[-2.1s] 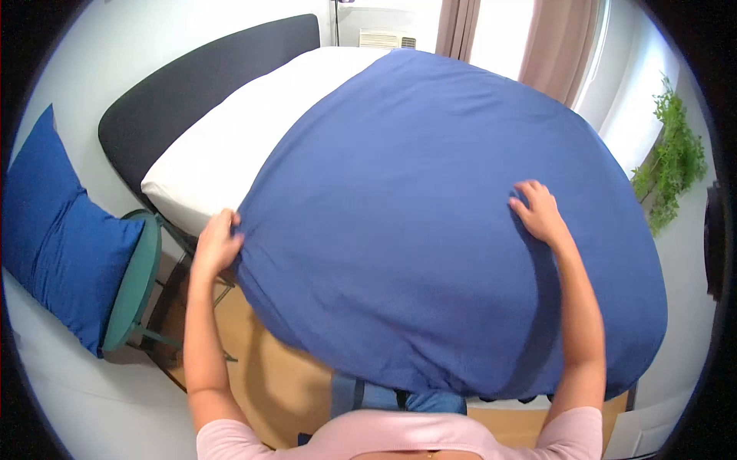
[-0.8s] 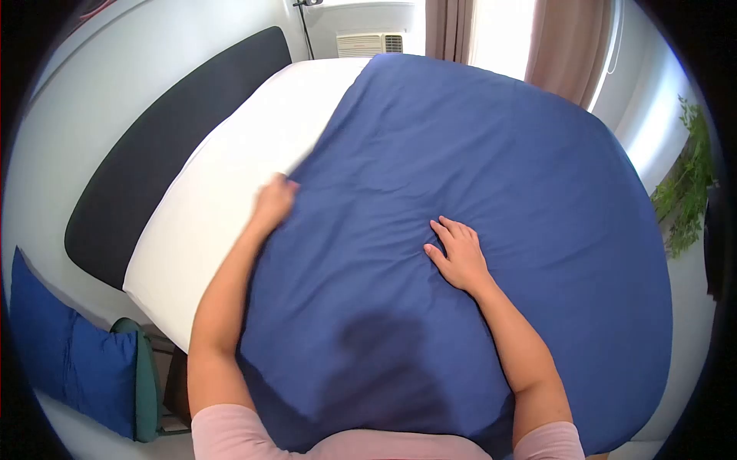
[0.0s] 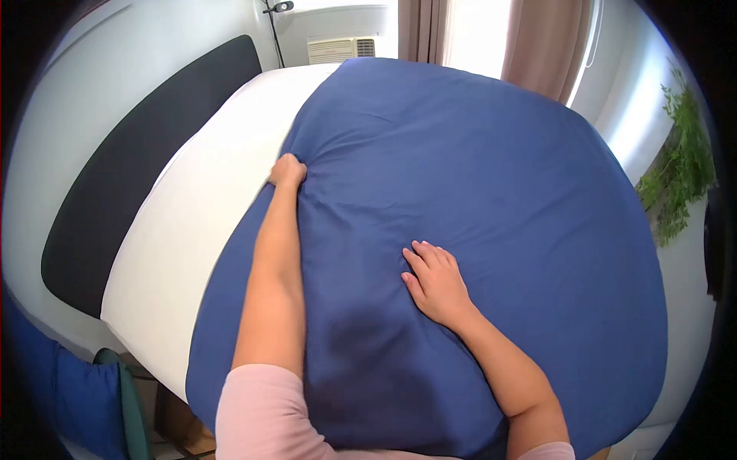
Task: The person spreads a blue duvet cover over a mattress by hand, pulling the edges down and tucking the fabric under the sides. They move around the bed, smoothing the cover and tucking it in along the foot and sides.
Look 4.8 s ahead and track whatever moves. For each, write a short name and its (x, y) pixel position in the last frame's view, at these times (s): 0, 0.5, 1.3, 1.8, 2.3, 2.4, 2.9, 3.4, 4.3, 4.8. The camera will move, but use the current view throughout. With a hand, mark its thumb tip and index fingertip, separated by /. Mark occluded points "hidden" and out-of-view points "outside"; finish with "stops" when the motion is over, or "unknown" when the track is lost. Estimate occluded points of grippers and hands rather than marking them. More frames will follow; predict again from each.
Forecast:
blue duvet: (438, 201) (440, 213) (367, 456) outside outside outside outside outside outside outside
left hand: (301, 163)/(282, 161) (210, 223)/(217, 261) (197, 392)/(190, 388) (148, 396)/(167, 384) (152, 444)/(164, 427) (146, 434)/(137, 411) (222, 423)/(216, 414) (162, 424)/(185, 410) (172, 419)/(158, 405) (232, 440)/(233, 431)
right hand: (408, 276)/(410, 251) (410, 273)/(413, 247) outside/(299, 452) outside outside outside outside outside outside outside

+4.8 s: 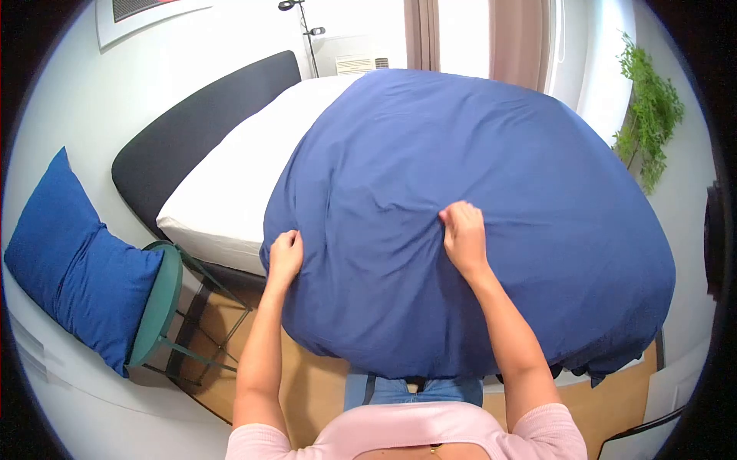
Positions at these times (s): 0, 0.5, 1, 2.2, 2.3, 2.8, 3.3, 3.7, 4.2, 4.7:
blue duvet: (455, 201) (453, 197) (446, 198) (439, 214) (437, 221) (436, 215) (448, 214) (448, 205) (439, 210) (438, 220)
left hand: (297, 232)/(297, 234) (230, 195)/(226, 185) (283, 241)/(281, 255) (289, 290)/(290, 285) (265, 291)/(259, 287) (265, 303)/(264, 297) (252, 273)/(246, 271) (257, 250)/(262, 243) (283, 247)/(265, 247) (299, 257)/(305, 258)
right hand: (445, 215)/(450, 218) (467, 179)/(472, 183) (500, 271)/(499, 268) (556, 331)/(542, 323) (587, 340)/(572, 329) (530, 371)/(526, 374) (559, 346)/(546, 334) (549, 347)/(541, 339) (562, 348)/(551, 334) (559, 344)/(547, 336)

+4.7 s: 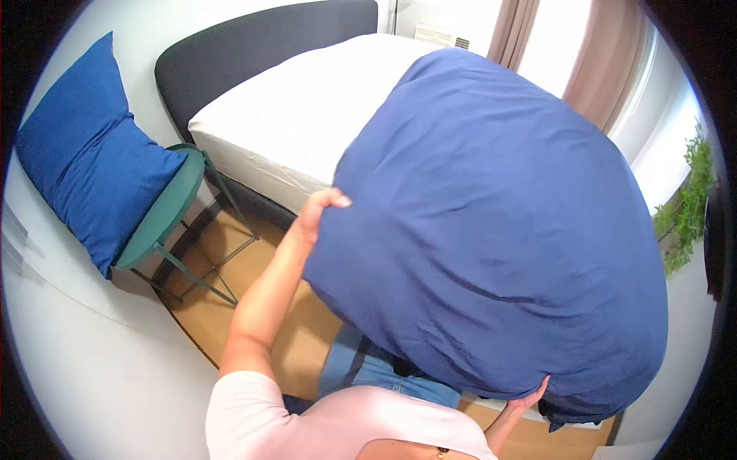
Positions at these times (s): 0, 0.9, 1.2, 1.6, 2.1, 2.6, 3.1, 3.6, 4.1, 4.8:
blue duvet: (489, 213) (481, 205) (480, 209) (461, 187) (446, 170) (464, 179) (458, 175) (446, 158) (427, 160) (457, 202)
left hand: (346, 198)/(352, 203) (336, 176)/(334, 160) (304, 215)/(305, 206) (328, 126)/(330, 133) (376, 86)/(377, 84) (427, 114)/(419, 123) (389, 83)/(393, 100) (355, 151)/(339, 146) (282, 223)/(291, 234) (293, 230)/(297, 231)
right hand: (549, 378)/(539, 365) (541, 369)/(529, 356) (534, 371)/(523, 363) (609, 199)/(609, 186) (452, 96)/(455, 100) (440, 101)/(444, 105) (445, 88)/(452, 91) (388, 92)/(398, 101) (366, 95)/(385, 104) (487, 325)/(478, 329)

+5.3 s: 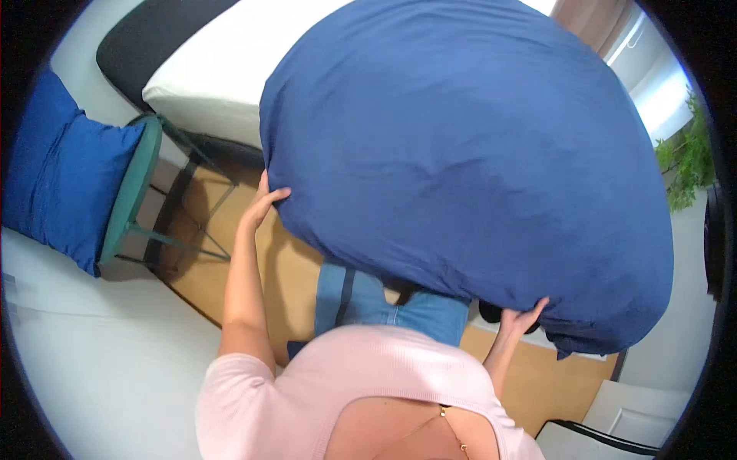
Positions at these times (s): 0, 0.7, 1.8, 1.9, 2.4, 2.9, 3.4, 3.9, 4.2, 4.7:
blue duvet: (461, 132) (447, 149) (450, 191) (448, 178) (455, 157) (424, 167) (455, 165) (442, 159) (446, 144) (418, 151)
left hand: (288, 189)/(275, 166) (282, 202)/(272, 201) (272, 261)/(281, 255) (299, 265)/(292, 255) (275, 192)/(308, 191) (217, 203)/(237, 177) (282, 214)/(295, 212) (265, 181)/(278, 172) (286, 187)/(288, 174) (232, 180)/(246, 159)
right hand: (550, 301)/(538, 283) (509, 297)/(502, 300) (494, 331)/(483, 319) (478, 311)/(478, 308) (511, 264)/(490, 251) (502, 288)/(480, 270) (519, 294)/(510, 273) (536, 276)/(529, 255) (516, 263)/(510, 254) (548, 282)/(539, 263)

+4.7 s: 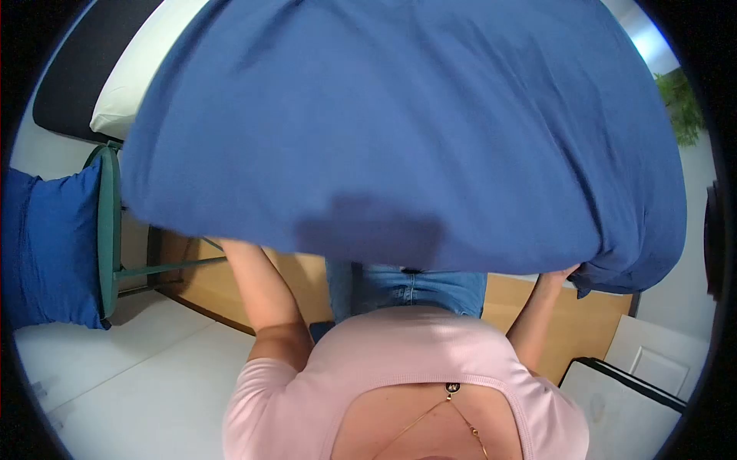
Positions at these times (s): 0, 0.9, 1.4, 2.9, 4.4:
blue duvet: (415, 109) (457, 106) (474, 107) (519, 127) (483, 97)
left hand: (204, 192)/(213, 162) (284, 188)/(304, 161) (367, 236)/(363, 226) (452, 198)/(450, 188) (409, 225)/(424, 204)
right hand: (571, 237)/(560, 216) (530, 221)/(523, 224) (495, 231)/(502, 220) (501, 204)/(505, 201) (434, 223)/(434, 205)

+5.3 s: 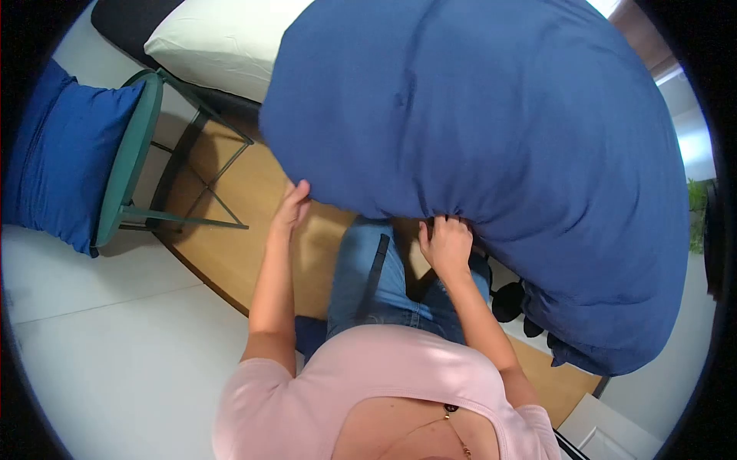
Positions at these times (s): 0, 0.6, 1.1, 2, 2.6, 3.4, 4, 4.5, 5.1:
blue duvet: (484, 109) (486, 105) (495, 116) (493, 138) (480, 140) (486, 141) (493, 109) (468, 103) (498, 97)
left hand: (290, 180)/(295, 160) (303, 146)/(297, 136) (293, 133)/(292, 119) (363, 184)/(367, 173) (366, 174)/(369, 167) (382, 175)/(382, 174) (299, 169)/(310, 150) (307, 136)/(308, 136) (315, 139)/(313, 140)
right hand: (426, 224)/(438, 225) (419, 230)/(437, 212) (410, 206)/(429, 218) (407, 230)/(417, 212) (406, 201)/(405, 185) (401, 193)/(409, 187) (341, 189)/(336, 155) (326, 165)/(327, 144) (318, 151)/(324, 152)

